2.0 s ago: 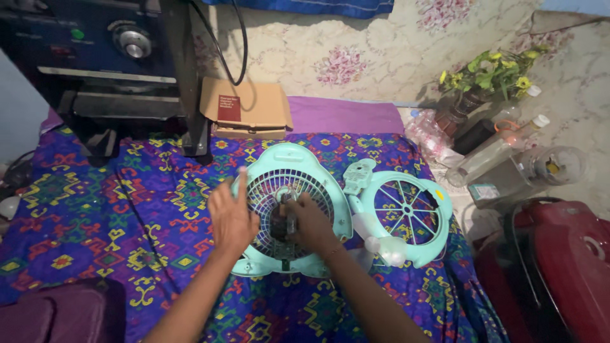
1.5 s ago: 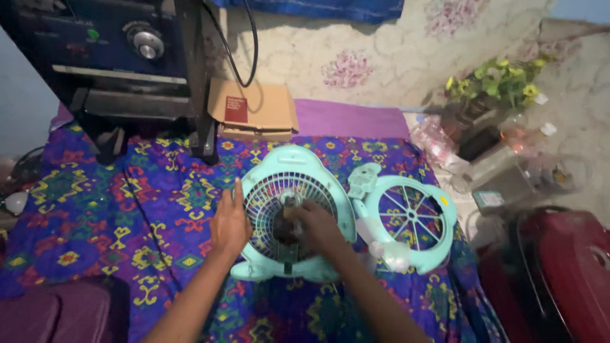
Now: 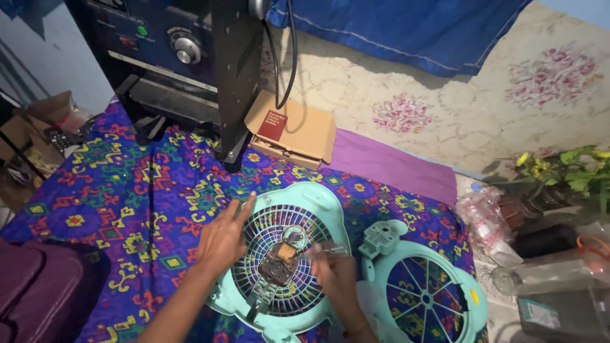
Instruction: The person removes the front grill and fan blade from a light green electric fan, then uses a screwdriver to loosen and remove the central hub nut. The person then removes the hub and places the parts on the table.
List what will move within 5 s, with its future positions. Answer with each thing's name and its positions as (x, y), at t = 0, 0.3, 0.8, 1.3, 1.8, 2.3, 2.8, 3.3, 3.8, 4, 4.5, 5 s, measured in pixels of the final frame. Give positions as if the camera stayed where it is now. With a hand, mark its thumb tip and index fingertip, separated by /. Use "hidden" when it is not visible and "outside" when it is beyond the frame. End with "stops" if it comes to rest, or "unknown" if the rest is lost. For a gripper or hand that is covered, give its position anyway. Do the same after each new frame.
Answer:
clear-handled screwdriver: (322, 252) (312, 249) (302, 249) (301, 252) (291, 251) (287, 251) (294, 253) (295, 264) (298, 259) (290, 254) (284, 260) (285, 257)
left hand: (238, 241)/(252, 193) (238, 235)/(259, 192) (241, 233)/(263, 194) (240, 234)/(263, 194) (239, 235)/(260, 195) (238, 240)/(258, 193) (245, 236)/(245, 192) (238, 236)/(239, 201) stops
right hand: (315, 246)/(308, 257) (303, 246)/(296, 253) (292, 246)/(286, 257) (291, 249)/(289, 255) (276, 257)/(276, 258) (276, 261)/(276, 262) (284, 262)/(284, 258) (291, 279)/(281, 269) (292, 266)/(289, 258) (291, 268)/(290, 256) (288, 273)/(286, 257) (272, 252)/(285, 252)

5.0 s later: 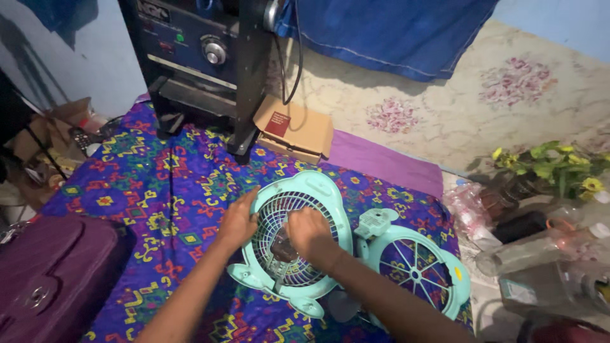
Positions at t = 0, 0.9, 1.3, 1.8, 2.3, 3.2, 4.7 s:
light green fan housing with motor: (293, 241) (292, 243) (290, 242) (291, 244) (288, 241) (280, 236) (278, 237)
left hand: (253, 216)/(255, 186) (253, 217)/(256, 187) (251, 217)/(256, 187) (253, 217)/(256, 187) (249, 217)/(249, 185) (256, 251)/(267, 228) (263, 244)/(268, 240)
right hand: (282, 224)/(293, 226) (292, 229)/(305, 232) (289, 244)/(297, 242) (294, 240)/(298, 238) (290, 237)/(287, 231) (287, 232)/(289, 228) (290, 218)/(286, 221)

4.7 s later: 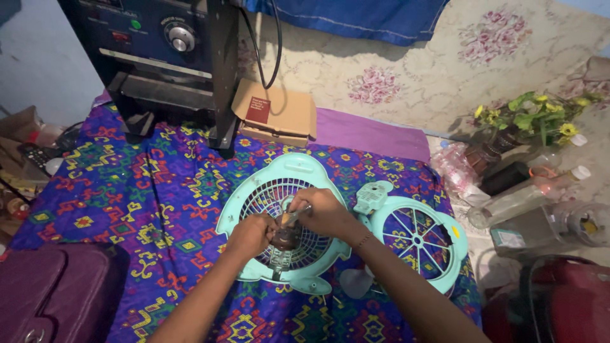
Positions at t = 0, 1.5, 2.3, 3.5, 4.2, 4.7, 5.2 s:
light green fan housing with motor: (284, 224) (289, 231) (292, 220) (290, 232) (291, 233) stops
clear-handled screwdriver: (298, 212) (371, 249) hidden (326, 211) (305, 196) (302, 196) (297, 195)
right hand: (298, 204)/(295, 208) (366, 233)/(365, 226) (359, 234)/(363, 224) (330, 211)/(331, 205) (300, 197)/(306, 192) (296, 195)/(307, 195) (289, 196)/(298, 189)

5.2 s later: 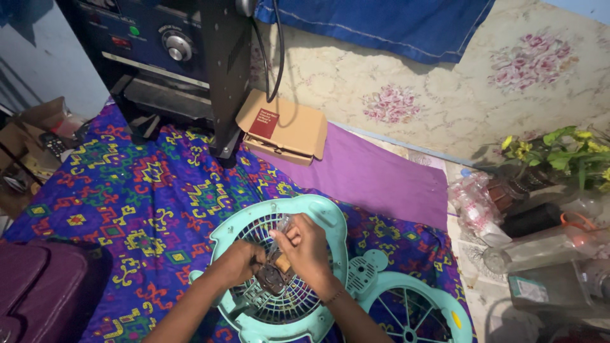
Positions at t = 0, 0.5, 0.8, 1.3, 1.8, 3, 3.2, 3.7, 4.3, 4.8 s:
light green fan housing with motor: (278, 269) (278, 268) (277, 268) (276, 257) (274, 255) (272, 258) (274, 256) (274, 257) (269, 266) (267, 266)
clear-handled screwdriver: (281, 233) (265, 237) (263, 242) (263, 244) (271, 248) (261, 248) (251, 248) (248, 262) (261, 250) (257, 256)
left hand: (256, 269)/(260, 265) (257, 267)/(262, 265) (256, 266)/(259, 262) (256, 262)/(261, 256) (259, 260)/(260, 256) (260, 260)/(260, 261) (254, 262)/(257, 260) (263, 259)/(257, 251) (265, 259)/(262, 253) (258, 259)/(273, 252)
right hand: (271, 233)/(283, 226) (259, 243)/(271, 234) (261, 251)/(258, 242) (270, 253)/(260, 243) (275, 257)/(267, 247) (260, 260)/(259, 241) (245, 260)/(254, 243) (245, 269)/(246, 261) (259, 259)/(264, 249) (261, 262)/(269, 250)

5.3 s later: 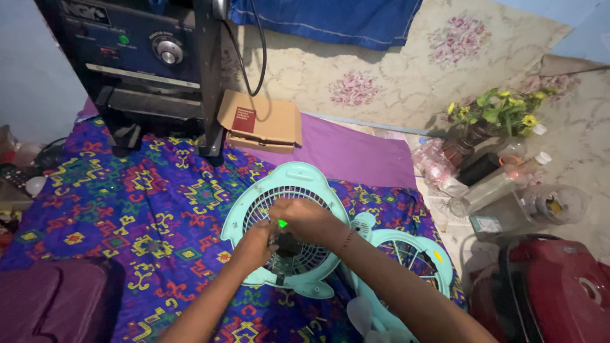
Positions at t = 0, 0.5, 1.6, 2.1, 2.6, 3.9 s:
light green fan housing with motor: (286, 232) (289, 232) (300, 233) (287, 231) (288, 231) (303, 221)
clear-handled screwdriver: (280, 225) (268, 232) (431, 241) hidden hidden (376, 212)
light green spoked front grill: (400, 273) (400, 273) (400, 273) (401, 275) (407, 258) (417, 252)
left hand: (276, 247)/(281, 229) (276, 239)/(272, 237) (249, 229)/(242, 206) (242, 232)/(220, 211) (242, 230)/(221, 210) (308, 232)/(304, 210)
right hand: (283, 232)/(279, 221) (277, 229)/(278, 223) (421, 232)/(419, 240) (388, 248)/(402, 228) (400, 231)/(413, 223) (366, 210)/(372, 203)

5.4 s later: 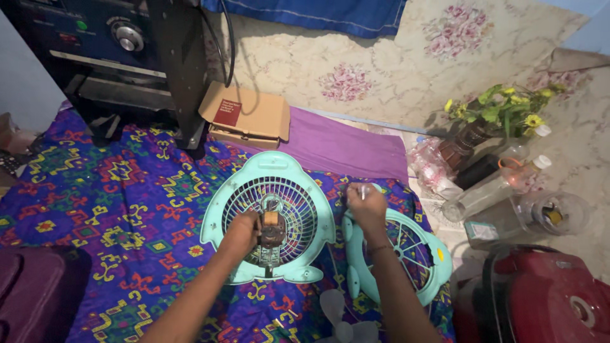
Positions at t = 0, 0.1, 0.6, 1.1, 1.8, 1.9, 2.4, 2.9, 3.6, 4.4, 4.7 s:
clear-handled screwdriver: (361, 192) (368, 188) (274, 205) (267, 205) (266, 203) (264, 202) (250, 208) (252, 209) (406, 215) hidden hidden
left hand: (253, 231)/(257, 228) (253, 231)/(257, 228) (254, 231)/(257, 228) (254, 233)/(256, 229) (254, 232)/(257, 228) (254, 233)/(257, 229) (259, 229)/(254, 222) (257, 220)/(259, 216) (274, 229)/(277, 212) (272, 244)/(270, 206) (268, 242)/(274, 208)
right hand: (350, 187)/(351, 188) (357, 179)/(353, 183) (262, 201)/(273, 203) (255, 198)/(267, 199) (253, 199)/(269, 197) (254, 199)/(266, 198) (243, 217)/(251, 204) (247, 216)/(251, 208) (393, 210)/(388, 211) (350, 202)/(377, 196) (349, 205)/(371, 190)

